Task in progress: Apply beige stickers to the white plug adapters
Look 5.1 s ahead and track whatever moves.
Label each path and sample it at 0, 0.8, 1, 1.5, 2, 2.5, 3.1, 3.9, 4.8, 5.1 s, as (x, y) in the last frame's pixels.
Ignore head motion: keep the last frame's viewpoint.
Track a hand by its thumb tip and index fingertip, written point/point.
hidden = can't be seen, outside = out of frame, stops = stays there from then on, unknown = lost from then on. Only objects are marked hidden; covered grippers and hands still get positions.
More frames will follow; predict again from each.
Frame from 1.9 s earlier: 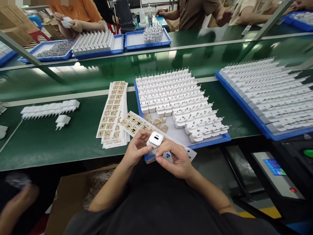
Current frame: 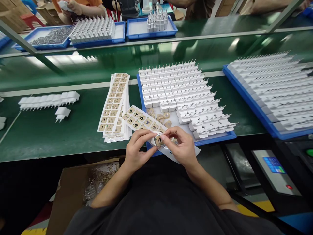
beige sticker sheet: (149, 124) (149, 124) (149, 124) (149, 124) (149, 124) (149, 124) (149, 124) (155, 133) stops
white plug adapter: (156, 140) (155, 137) (155, 138) (155, 139) (153, 139) (152, 140) (154, 142) (96, 116) (67, 114) (78, 111)
beige sticker: (159, 140) (158, 144) (158, 145) (158, 147) (154, 139) (156, 147) (155, 148) hidden hidden hidden
left hand: (157, 143)/(156, 135) (158, 144)/(155, 142) (157, 144)/(155, 144) (158, 146)/(158, 146) (155, 145)/(149, 137) (155, 146)/(154, 145) (157, 147)/(154, 145) (97, 121)/(90, 114) (62, 121)/(68, 108) (75, 114)/(75, 109)
right hand: (162, 136)/(163, 136) (160, 139)/(162, 137) (160, 139)/(161, 138) (159, 141)/(162, 139) (166, 144)/(164, 146) (157, 140)/(156, 139) (156, 144)/(156, 139) (166, 127)/(165, 119) (167, 126)/(166, 122) (167, 127)/(166, 122)

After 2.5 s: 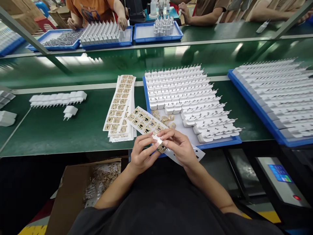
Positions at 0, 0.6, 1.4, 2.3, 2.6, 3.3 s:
beige sticker sheet: (154, 126) (154, 126) (160, 135) (159, 134) (159, 133) (161, 136)
white plug adapter: (158, 142) (160, 143) (103, 116) (75, 113) (85, 111) (72, 110)
left hand: (160, 148)/(160, 147) (162, 149)/(160, 147) (103, 120)/(98, 114) (69, 119)/(76, 107) (82, 114)/(82, 108) (82, 108)/(71, 109)
right hand: (163, 142)/(162, 141) (162, 145)/(162, 140) (171, 129)/(170, 122) (172, 129)/(170, 124) (172, 130)/(170, 125) (181, 134)/(180, 135)

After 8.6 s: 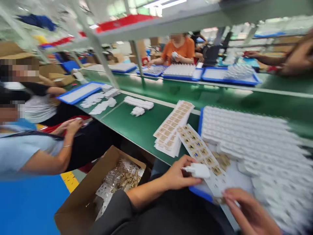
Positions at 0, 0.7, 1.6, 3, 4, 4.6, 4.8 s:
beige sticker sheet: (202, 157) (211, 157) stops
white plug adapter: (198, 171) (209, 174) (208, 178) (211, 176) (215, 178) (214, 180) (216, 183)
beige sticker: (219, 200) (202, 199) (208, 182) (205, 178) (207, 185) (207, 185) (208, 187)
left hand: (204, 186)/(196, 166) (201, 182)/(201, 167) (200, 188)/(206, 173) (200, 187)/(204, 172) (206, 190)/(209, 184) (204, 190)/(208, 184) (205, 194)/(210, 183)
right hand: (224, 201)/(222, 198) (207, 195)/(206, 196) (215, 178)/(216, 179) (210, 181)/(214, 173) (210, 182)/(211, 180) (213, 183)/(212, 181) (213, 182)/(211, 177)

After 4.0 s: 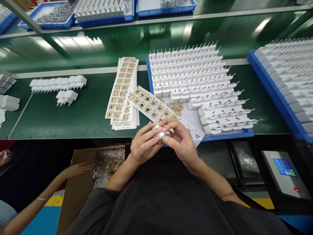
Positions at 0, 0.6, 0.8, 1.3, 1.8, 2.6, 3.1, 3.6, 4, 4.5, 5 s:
beige sticker sheet: (158, 111) (158, 111) (158, 111) (158, 111) (158, 111) (164, 119) (163, 117) (164, 116) (164, 124) (169, 125) (170, 129)
white plug adapter: (161, 134) (161, 136) (162, 139) (152, 134) (146, 131) (73, 91) (70, 98) (63, 99) stops
beige sticker: (161, 140) (162, 140) (163, 142) (155, 134) (167, 140) hidden hidden hidden hidden hidden hidden
left hand: (164, 143)/(162, 140) (164, 143)/(161, 140) (165, 146)/(161, 139) (156, 142)/(150, 130) (150, 138)/(145, 126) (82, 92)/(71, 86) (80, 98)/(54, 89) (78, 96)/(53, 86) (165, 129)/(169, 121) (177, 150)/(182, 139) (173, 144)/(178, 129)
right hand: (163, 137)/(164, 134) (166, 136)/(164, 135) (165, 136)/(162, 132) (169, 130)/(166, 126) (172, 131)/(172, 130) (180, 118)/(179, 115) (182, 120)/(181, 118) (186, 123)/(181, 120) (188, 147)/(183, 143) (195, 144)/(190, 136) (192, 139)/(189, 140)

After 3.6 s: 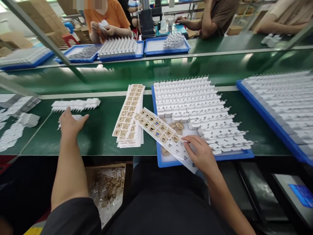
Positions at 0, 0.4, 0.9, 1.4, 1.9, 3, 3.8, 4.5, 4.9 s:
beige sticker sheet: (166, 136) (166, 144) (170, 145) (171, 148) (163, 134) stops
white plug adapter: (194, 125) (194, 125) (194, 125) (194, 125) (194, 125) (167, 150) stops
beige sticker: hidden hidden hidden (186, 154) (186, 168) (173, 165) (171, 151) (169, 152) (167, 153)
left hand: (90, 115)/(72, 107) (167, 148)/(171, 140) (180, 170)/(184, 158) (175, 164)/(179, 149) (196, 128)/(196, 120) (166, 158)/(164, 143) (167, 159)/(167, 145) (167, 160)/(167, 147) (166, 159)/(163, 150)
right hand: (186, 142)/(182, 139) (189, 167)/(184, 162) (196, 164)/(191, 156) (193, 159)/(190, 159) (190, 163)/(190, 165) (177, 158)/(177, 158) (176, 148)/(177, 147) (172, 148)/(174, 147) (170, 155)/(171, 145)

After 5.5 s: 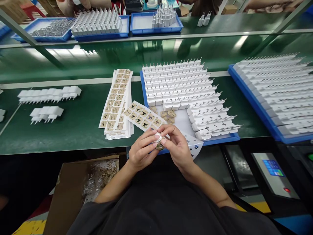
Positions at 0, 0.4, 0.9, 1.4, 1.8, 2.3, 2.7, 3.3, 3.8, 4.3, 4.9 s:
beige sticker sheet: (154, 121) (154, 121) (154, 121) (158, 132) (158, 129) (164, 138) (162, 137) (161, 139) (163, 136) stops
white plug adapter: (158, 140) (156, 141) (148, 137) (65, 112) (58, 112) (62, 113) stops
left hand: (160, 147)/(158, 148) (159, 148)/(155, 145) (151, 145)/(145, 134) (76, 111)/(71, 107) (68, 106)/(59, 105) (162, 146)/(165, 135) (164, 151)/(166, 138) (163, 154)/(166, 140) (161, 144)/(166, 133) (161, 147)/(165, 141) (164, 154)/(165, 149)
right hand: (161, 139)/(163, 138) (163, 141)/(160, 137) (169, 137)/(168, 137) (169, 125)/(167, 119) (176, 137)/(171, 132) (186, 153)/(181, 150) (167, 148)/(166, 144) (167, 150)/(166, 146) (171, 144)/(169, 146) (172, 147)/(169, 142) (170, 155)/(168, 150)

